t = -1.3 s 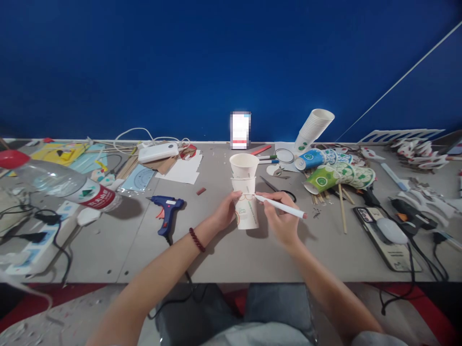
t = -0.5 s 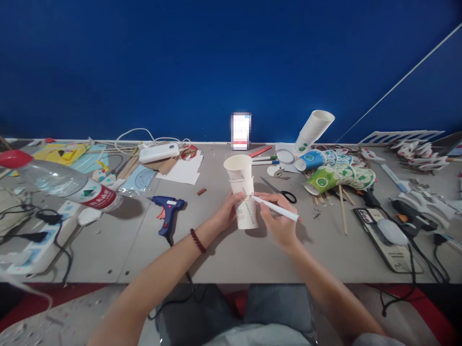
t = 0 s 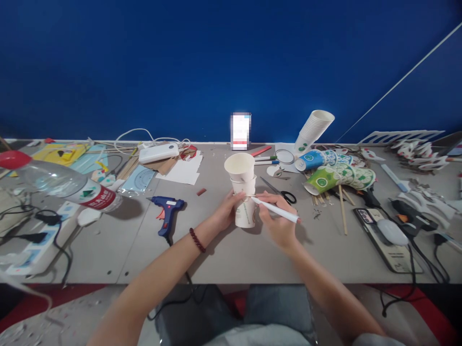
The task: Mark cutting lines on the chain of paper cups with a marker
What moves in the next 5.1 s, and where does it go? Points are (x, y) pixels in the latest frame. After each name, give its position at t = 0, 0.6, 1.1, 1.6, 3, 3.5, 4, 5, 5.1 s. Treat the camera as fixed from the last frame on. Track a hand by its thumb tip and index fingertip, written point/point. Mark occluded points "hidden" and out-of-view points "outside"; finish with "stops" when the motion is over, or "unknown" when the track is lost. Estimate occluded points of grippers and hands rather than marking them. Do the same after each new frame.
chain of white paper cups: (243, 189) (243, 190) (242, 189) (242, 189) (239, 186) (235, 186) (235, 187) (230, 181) (229, 182)
white marker pen: (275, 209) (275, 209) (275, 210) (276, 209) (286, 206) (277, 202) (277, 203) (367, 197) (375, 199)
left hand: (246, 192)/(249, 187) (247, 194)/(252, 191) (246, 193)/(254, 192) (244, 192)/(254, 193) (242, 189)/(245, 186) (246, 195)/(243, 181) (247, 193)/(245, 185) (234, 188)/(236, 183) (231, 187)/(236, 182)
right hand: (262, 203)/(259, 203) (261, 203)/(259, 204) (261, 205)/(258, 206) (262, 204)/(260, 206) (273, 199)/(270, 191) (258, 199)/(263, 190) (265, 197)/(263, 193) (348, 180)/(364, 184) (357, 183)/(371, 187)

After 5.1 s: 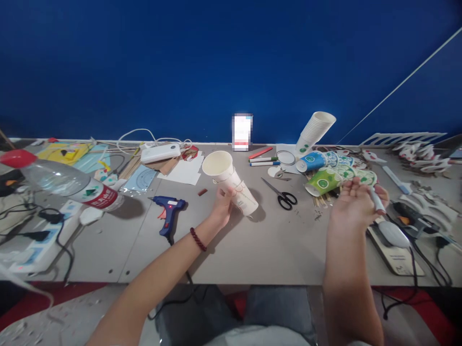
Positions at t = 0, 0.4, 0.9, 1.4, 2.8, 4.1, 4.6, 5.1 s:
white marker pen: (377, 201) (354, 201) (319, 201) (277, 202) (265, 213) (267, 214) (269, 213) (270, 212)
left hand: (232, 188)/(237, 183) (212, 174)/(230, 181) (226, 179)/(238, 179) (227, 178)/(240, 182) (239, 187)/(244, 188) stops
right hand: (358, 185)/(373, 189) (384, 186)/(390, 201) unknown

